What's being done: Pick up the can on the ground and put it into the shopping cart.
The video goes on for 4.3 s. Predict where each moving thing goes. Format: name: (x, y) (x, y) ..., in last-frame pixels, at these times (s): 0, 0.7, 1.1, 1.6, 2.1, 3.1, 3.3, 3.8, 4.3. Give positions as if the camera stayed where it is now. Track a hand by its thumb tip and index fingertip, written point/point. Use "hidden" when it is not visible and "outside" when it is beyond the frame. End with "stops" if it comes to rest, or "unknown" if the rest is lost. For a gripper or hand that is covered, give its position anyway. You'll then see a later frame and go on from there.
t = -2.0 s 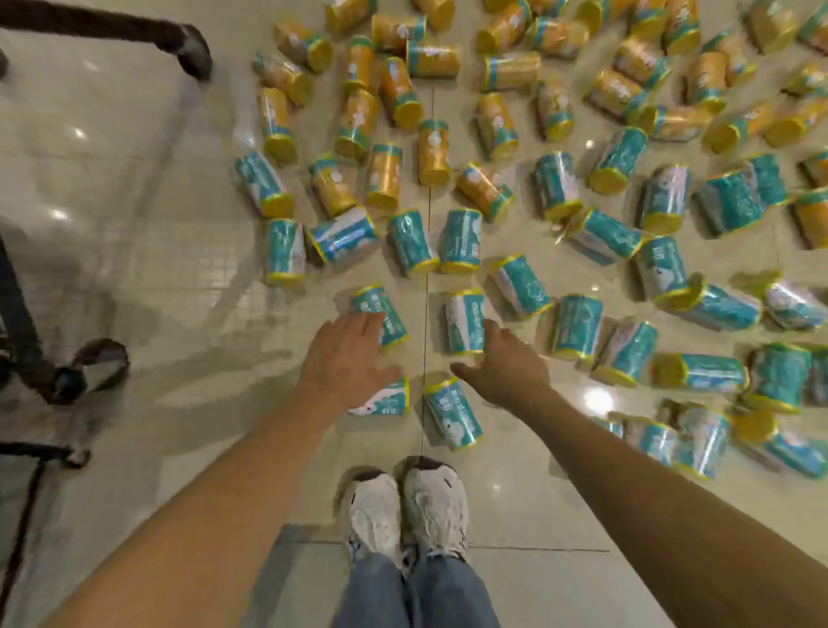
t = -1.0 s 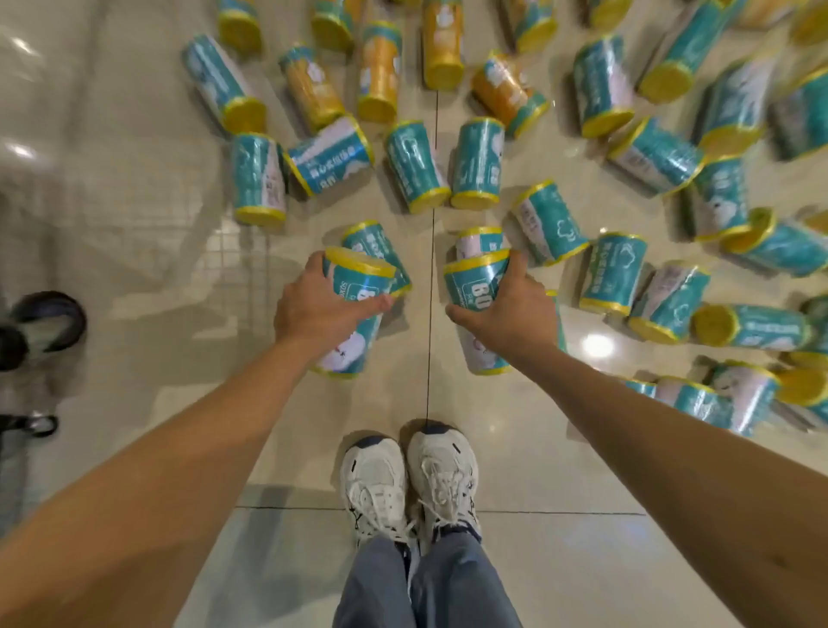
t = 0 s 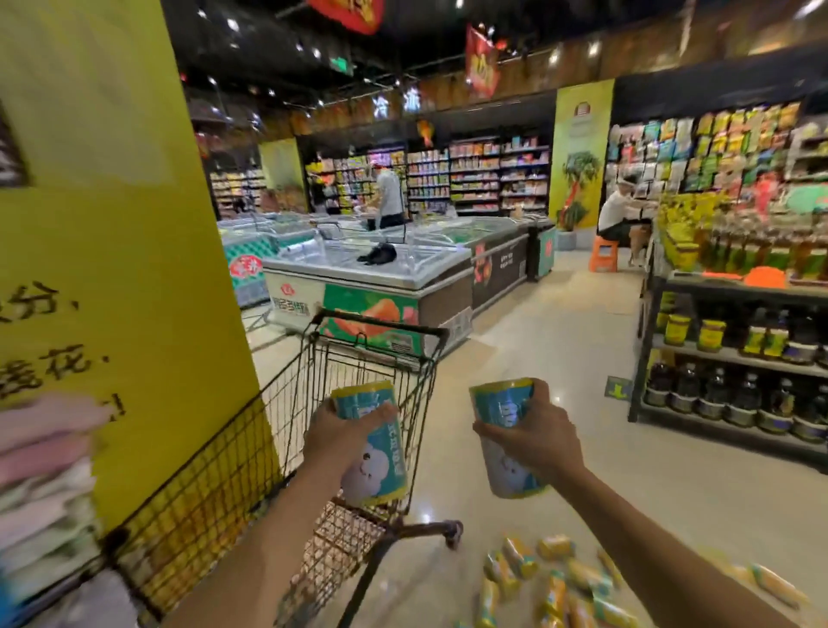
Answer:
teal can with yellow ends: (370, 443) (243, 421) (268, 452) (314, 502) (342, 518) (351, 520) stops
teal can with yellow ends: (508, 438) (317, 390) (319, 417) (345, 479) (358, 496) (366, 498) stops
left hand: (392, 404)/(364, 407) (257, 396)/(241, 405) (276, 428)/(262, 446) (314, 478)/(310, 504) (343, 498)/(335, 525) (312, 476)/(289, 479) (294, 441)/(275, 435) (307, 375)/(299, 356) (405, 395)/(404, 367)
right hand: (472, 419)/(516, 389) (294, 392)/(320, 368) (302, 424)/(317, 405) (333, 489)/(342, 478) (349, 504)/(356, 492) (330, 468)/(334, 455) (315, 431)/(315, 418) (323, 371)/(326, 348) (427, 396)/(441, 371)

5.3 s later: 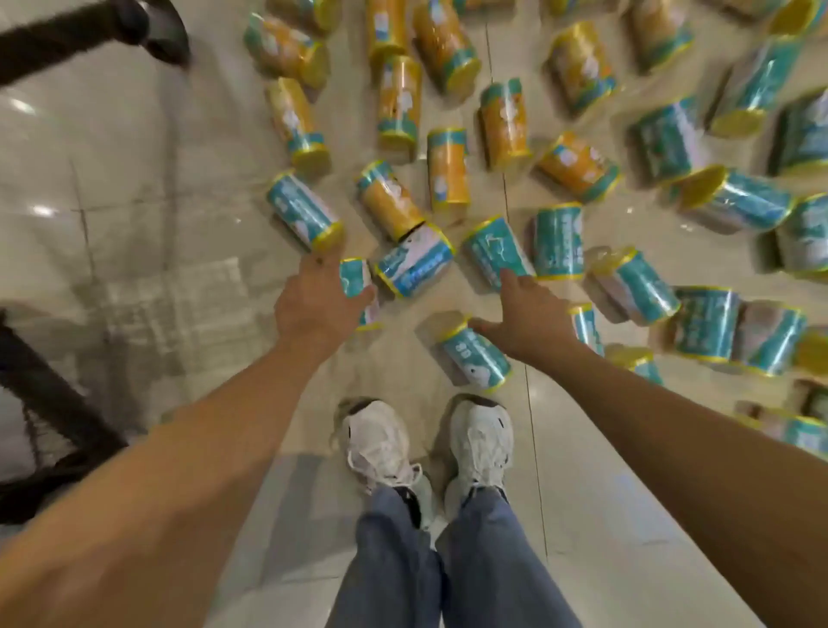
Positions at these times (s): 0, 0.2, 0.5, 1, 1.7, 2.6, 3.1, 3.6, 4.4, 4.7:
teal can with yellow ends: (358, 287) (358, 287) (348, 286) (347, 309) hidden hidden hidden outside outside outside
teal can with yellow ends: (475, 355) (475, 355) (465, 350) (470, 342) hidden hidden hidden outside outside outside
left hand: (371, 285)/(335, 251) (379, 307)/(345, 268) (378, 306)/(327, 269) (375, 326)/(310, 290) unknown
right hand: (467, 317)/(504, 273) (452, 349)/(484, 308) (448, 360)/(476, 312) (443, 337)/(482, 300) unknown

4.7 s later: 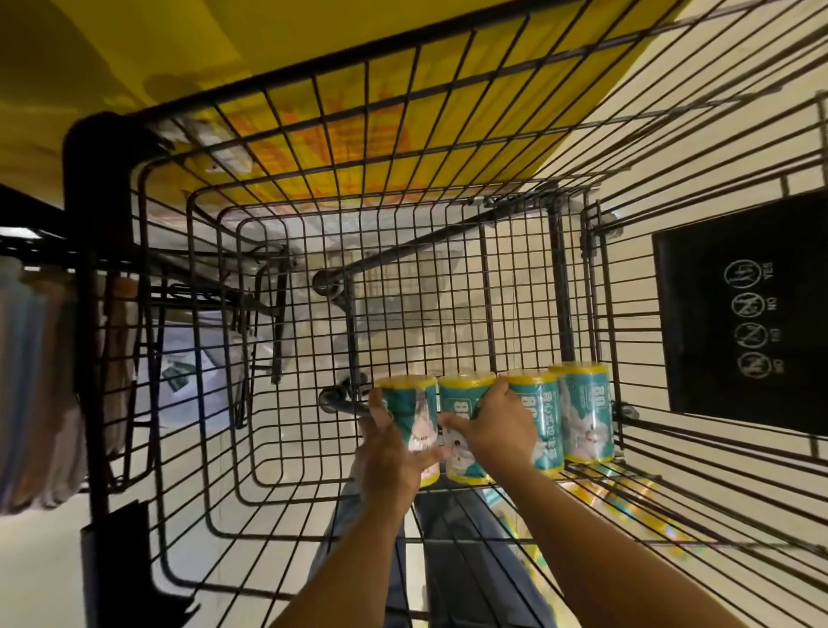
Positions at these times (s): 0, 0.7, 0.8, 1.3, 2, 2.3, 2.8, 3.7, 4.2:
teal can with yellow ends: (493, 480) (493, 480) (493, 480) (493, 480) (493, 480) (493, 480) (493, 480) (496, 481) (494, 505)
teal can with yellow ends: outside outside outside outside outside outside outside (449, 550) (463, 585)
left hand: (450, 445)/(376, 387) (441, 437)/(383, 360) (438, 417)/(385, 329) (587, 250)/outside unknown
right hand: (438, 412)/(490, 392) (452, 395)/(493, 373) (466, 377)/(512, 336) (690, 236)/outside unknown

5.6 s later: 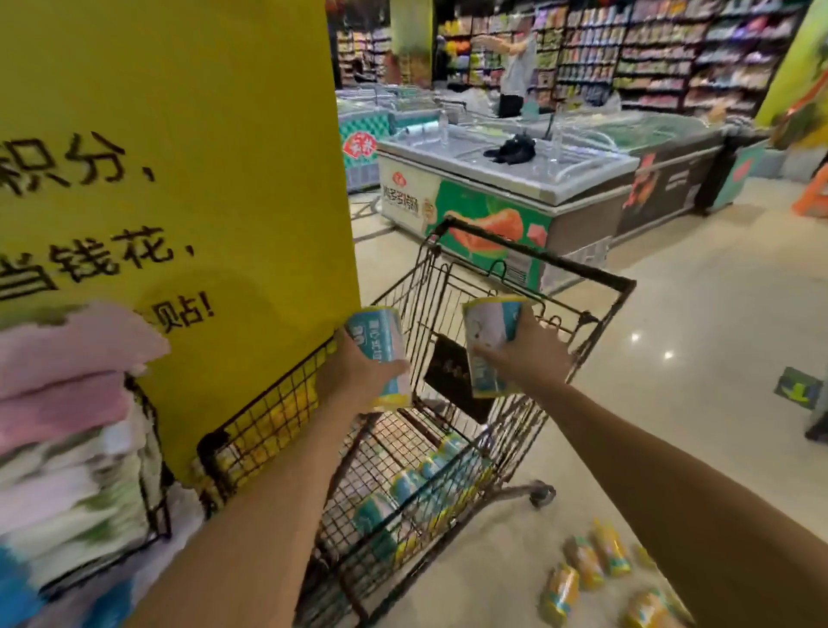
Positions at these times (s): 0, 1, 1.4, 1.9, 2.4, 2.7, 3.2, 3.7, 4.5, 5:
teal can with yellow ends: (380, 357) (311, 546) (325, 563) (328, 584) (328, 585) (326, 585) (324, 572) stops
teal can with yellow ends: (493, 346) (352, 517) (352, 524) (355, 539) (356, 544) (355, 544) (361, 539) stops
left hand: (410, 356)/(348, 326) (336, 528)/(282, 551) (343, 553)/(295, 566) (344, 580)/(303, 593) (344, 578)/(308, 585) (340, 575)/(313, 584) (315, 504)/(293, 491) (374, 404)/(361, 377) outside/(757, 593) outside
right hand: (467, 339)/(517, 307) (332, 527)/(354, 498) (336, 531)/(359, 490) (341, 547)/(363, 508) (344, 550)/(369, 515) (345, 549)/(367, 521) (353, 474)/(360, 452) (416, 400)/(429, 372) outside outside

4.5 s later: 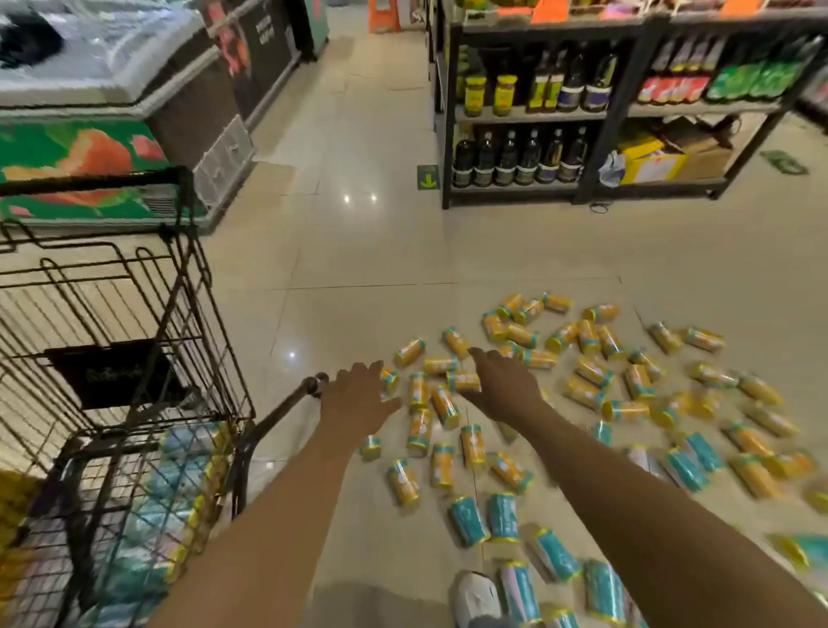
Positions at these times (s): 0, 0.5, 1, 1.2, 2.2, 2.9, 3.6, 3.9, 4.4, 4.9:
teal can with yellow ends: (467, 521) (467, 521) (467, 521) (475, 519) (465, 430) (141, 382) outside outside (122, 462) (154, 442)
teal can with yellow ends: (503, 517) (503, 517) (503, 517) (503, 513) (522, 424) (289, 305) outside (39, 397) (147, 419) (175, 410)
left hand: (412, 398)/(388, 365) (490, 474)/(468, 454) (482, 519)/(455, 498) (485, 519)/(462, 498) (479, 428)/(447, 397) (177, 358)/(58, 327) outside (0, 449)/outside (140, 438)/(104, 478) (176, 423)/(141, 453)
right hand: (465, 388)/(479, 350) (532, 478)/(547, 464) (499, 514)/(524, 505) (493, 516)/(518, 507) (506, 422)/(536, 411) (264, 317)/(299, 262) outside (30, 416)/(45, 377) (149, 432)/(154, 410) (180, 424)/(180, 401)

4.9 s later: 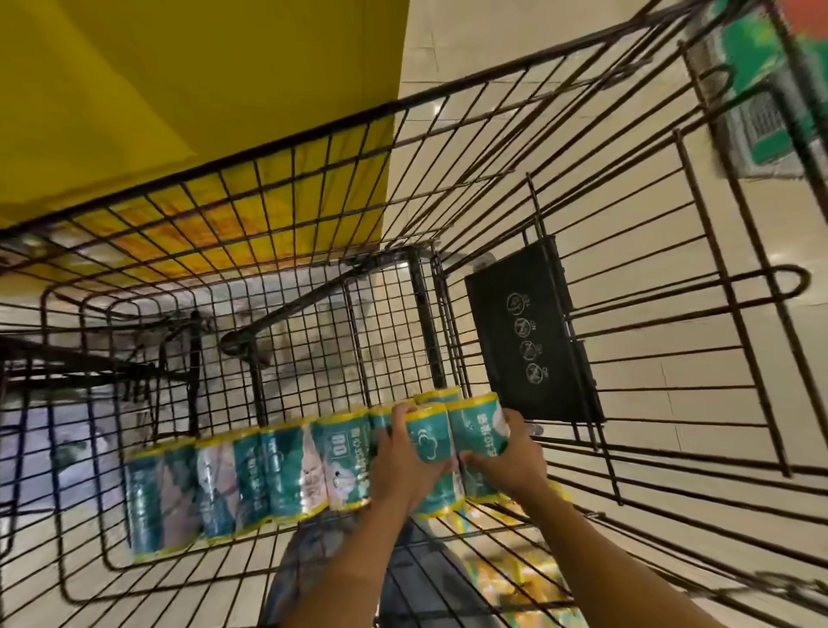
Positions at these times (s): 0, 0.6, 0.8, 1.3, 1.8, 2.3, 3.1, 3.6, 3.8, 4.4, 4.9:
left hand: (462, 462)/(416, 407) (457, 452)/(414, 405) (441, 436)/(399, 386) (428, 287)/(378, 191) outside unknown
right hand: (462, 459)/(492, 420) (467, 458)/(490, 421) (466, 440)/(491, 406) (487, 301)/(540, 208) outside unknown

